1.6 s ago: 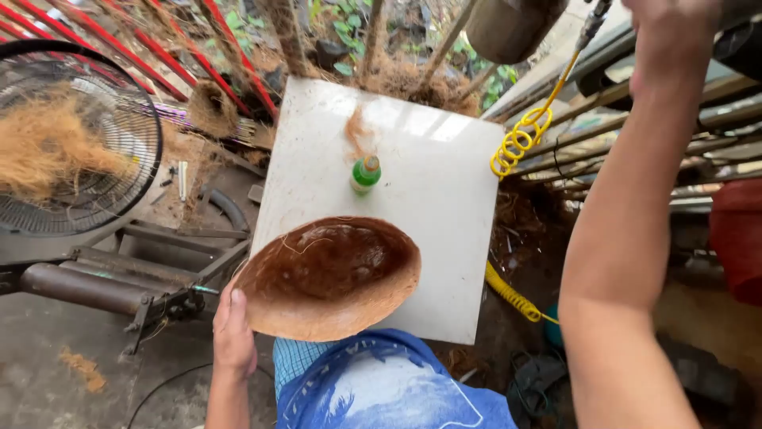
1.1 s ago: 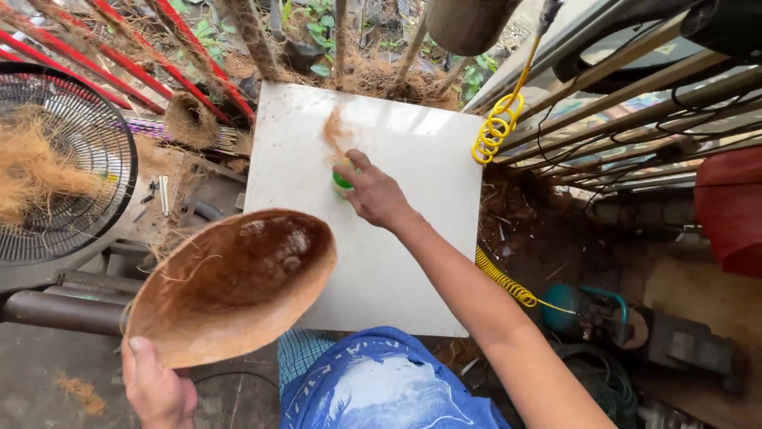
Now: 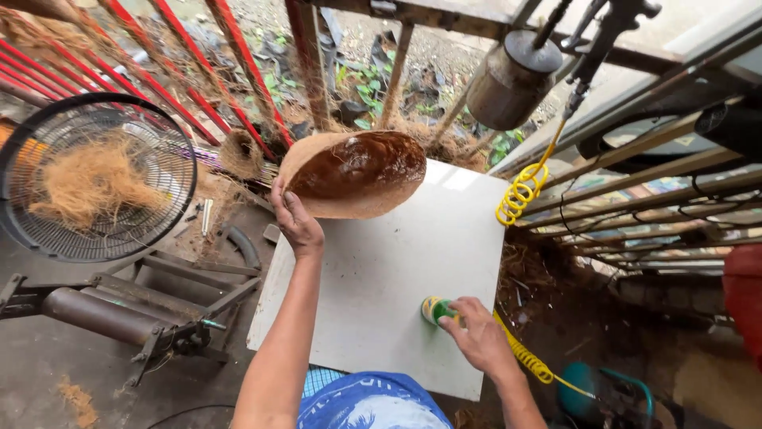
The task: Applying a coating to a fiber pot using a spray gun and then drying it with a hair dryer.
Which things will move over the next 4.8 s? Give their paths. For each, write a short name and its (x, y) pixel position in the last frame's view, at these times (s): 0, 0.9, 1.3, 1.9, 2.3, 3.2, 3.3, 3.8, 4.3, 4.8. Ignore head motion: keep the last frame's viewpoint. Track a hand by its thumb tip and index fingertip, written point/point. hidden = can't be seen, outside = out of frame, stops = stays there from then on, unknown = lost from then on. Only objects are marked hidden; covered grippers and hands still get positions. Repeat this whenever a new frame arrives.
brown coconut fiber pot: (354, 174) (353, 180) (354, 172) (357, 159) (341, 143) (325, 181) (328, 179) (351, 181) (370, 182) (370, 185)
metal spray gun with canister: (538, 60) (539, 51) (539, 52) (582, 60) (525, 180) (470, 257) (468, 263) (447, 260) (445, 255) (457, 245)
left hand: (285, 192)/(279, 177) (266, 204)/(270, 186) (267, 200)/(271, 185) (264, 193)/(267, 173) (250, 188)/(242, 168) (249, 247)/(238, 226) (257, 255)/(243, 231) (294, 254)/(276, 232) (309, 255)/(294, 230) (311, 253)/(294, 229)
right hand: (443, 318)/(449, 306) (566, 73)/(583, 55) (567, 62)/(574, 22) (645, 13)/(626, 23) (546, 189)/(532, 190) (470, 272)/(465, 248) (478, 281)/(466, 244) (458, 266)/(449, 247) (452, 251)/(448, 255) (463, 237)/(466, 251)

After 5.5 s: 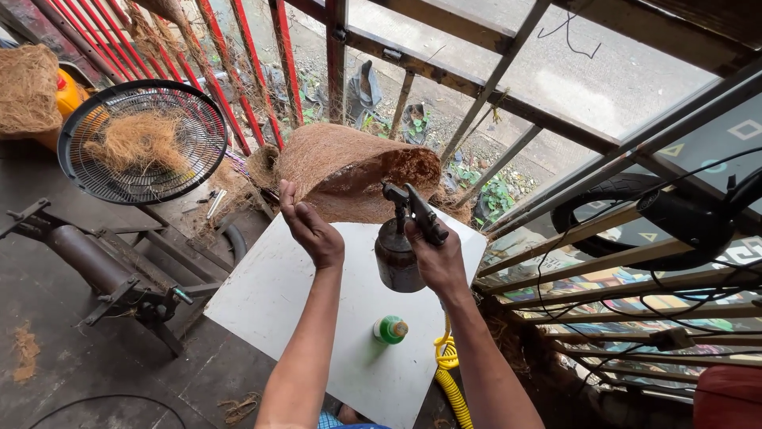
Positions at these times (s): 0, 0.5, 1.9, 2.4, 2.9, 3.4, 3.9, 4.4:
brown coconut fiber pot: (355, 173) (356, 174) (358, 182) (358, 185) (357, 186) (349, 195) (348, 232) (359, 237)
metal spray gun with canister: (404, 236) (404, 240) (401, 238) (416, 249) (414, 253) (416, 250) (454, 264) (461, 270)
left hand: (296, 205)/(291, 186) (301, 204)/(295, 186) (303, 206)/(298, 188) (304, 208)/(299, 189) (302, 212)/(297, 193) (281, 218)/(279, 206) (300, 243)/(296, 245) (349, 228)/(327, 238)
right hand: (405, 224)/(412, 244) (403, 231)/(409, 248) (400, 226)/(407, 246) (409, 232)/(416, 248) (406, 230)/(413, 251) (415, 239)/(417, 251) (469, 251)/(455, 264) (480, 260)/(467, 269)

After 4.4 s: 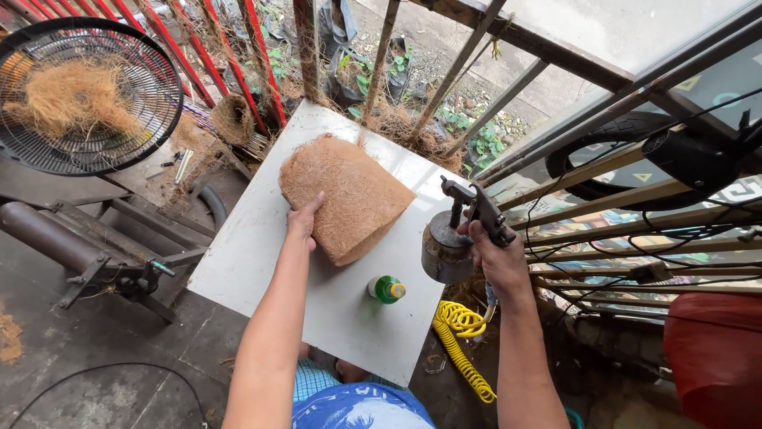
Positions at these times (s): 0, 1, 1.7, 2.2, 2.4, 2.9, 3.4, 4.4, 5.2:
brown coconut fiber pot: (343, 197) (330, 163) (334, 164) (325, 161) (327, 161) (330, 165) (333, 158) (325, 160) (324, 163)
metal spray gun with canister: (456, 230) (445, 233) (427, 229) (434, 228) (423, 233) (443, 208) (451, 206) (422, 218) (429, 215)
left hand: (331, 187)/(308, 199) (334, 217)/(286, 185) (324, 205)/(300, 177) (317, 201)/(299, 172) (317, 200)/(301, 169) (314, 203)/(301, 175) (314, 198)/(297, 173) (315, 199)/(304, 168) (310, 194)/(293, 172)
right hand: (477, 219)/(462, 228) (448, 230)/(449, 239) (422, 219)/(430, 234) (429, 215)/(441, 236) (415, 223)/(430, 241) (450, 182)/(449, 215) (459, 179)/(455, 206) (418, 203)/(422, 220) (432, 198)/(434, 216)

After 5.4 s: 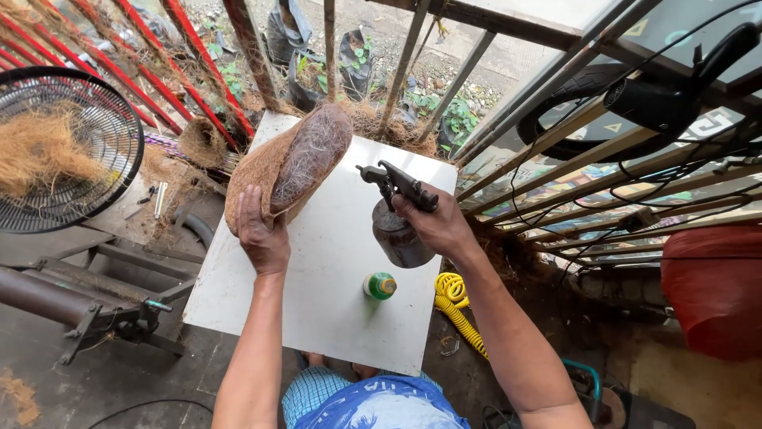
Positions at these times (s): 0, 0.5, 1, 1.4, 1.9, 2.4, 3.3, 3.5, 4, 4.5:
brown coconut fiber pot: (290, 169) (297, 172) (291, 170) (290, 173) (292, 190) (292, 190) (294, 195) (297, 196) (303, 200) (302, 202)
metal spray gun with canister: (401, 213) (423, 192) (419, 192) (437, 139) (453, 31) (442, 33) (450, 34) stops
black hair dryer: (661, 100) (661, 100) (661, 100) (661, 100) (661, 100) (661, 100) (661, 100) (661, 100) (697, 78) outside
left hand: (284, 206)/(257, 188) (281, 216)/(254, 202) (273, 212)/(244, 199) (284, 220)/(243, 206) (293, 239)/(244, 219) (296, 237)/(249, 212) (302, 243)/(246, 224) (308, 245)/(252, 222) (312, 245)/(253, 222) (315, 246)/(260, 226)
right hand: (392, 198)/(400, 213) (426, 165)/(422, 185) (417, 173)/(419, 194) (450, 114)/(441, 134) outside outside (701, 79)/(661, 63) (727, 81)/(701, 58) (753, 71)/(716, 51) outside

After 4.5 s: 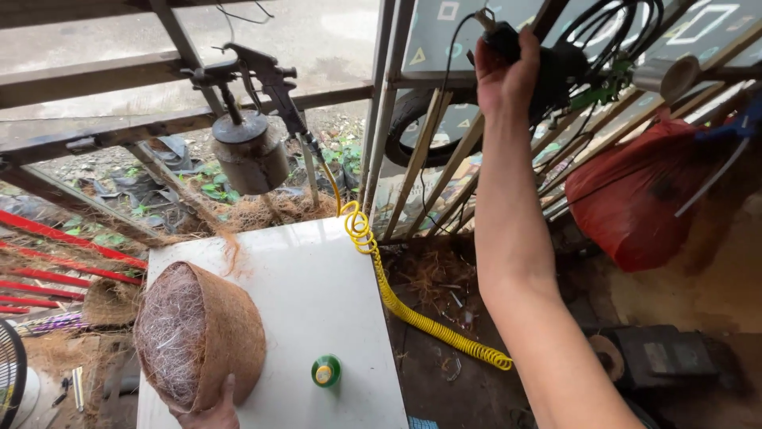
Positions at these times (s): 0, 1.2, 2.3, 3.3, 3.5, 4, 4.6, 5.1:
brown coconut fiber pot: (199, 337) (193, 345) (176, 353) (177, 353) (174, 355) (178, 356) (188, 349) (187, 353)
black hair dryer: (530, 66) (217, 297) (205, 286) (174, 359) (175, 353) (191, 289) (194, 267) (190, 284)
left hand: (230, 374)/(160, 387) (221, 401)/(159, 393) (193, 424)/(139, 376) (200, 420)/(144, 379) (198, 420)/(143, 380) (194, 425)/(144, 386) (198, 421)/(153, 384) (197, 419)/(152, 384)
right hand: (523, 31)/(505, 32) (236, 334)/(232, 320) (217, 319)/(219, 316) (187, 389)/(181, 378) (188, 382)/(184, 370) (203, 322)/(207, 318) (201, 297)/(213, 295) (200, 311)/(211, 308)

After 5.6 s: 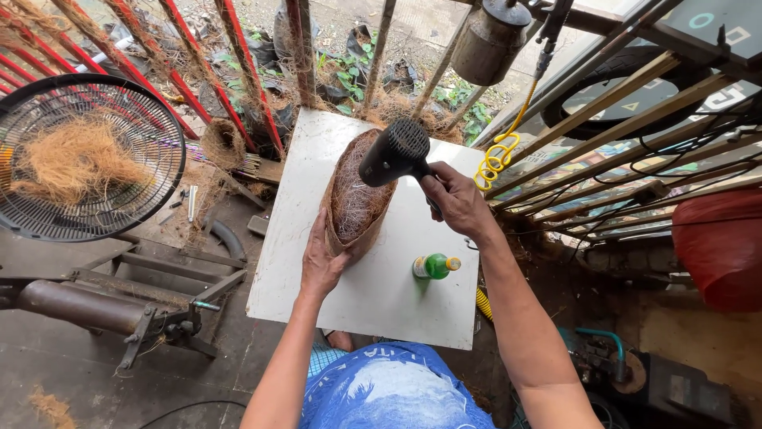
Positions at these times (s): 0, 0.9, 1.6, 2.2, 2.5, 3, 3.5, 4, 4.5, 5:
black hair dryer: (398, 155) (409, 177) (395, 182) (423, 143) (438, 121) (441, 115) (417, 135) (388, 172) (405, 152) (398, 151)
left hand: (354, 251)/(323, 208) (376, 241)/(320, 211) (375, 239)/(322, 210) stops
right hand: (422, 174)/(418, 180) (444, 194)/(433, 197) (429, 198)/(418, 199) (455, 165)/(442, 165) (466, 145)/(452, 148) (465, 135)/(455, 140) (445, 154)/(435, 155) (419, 187)/(408, 188) (436, 173)/(425, 173) (429, 172)/(421, 173)

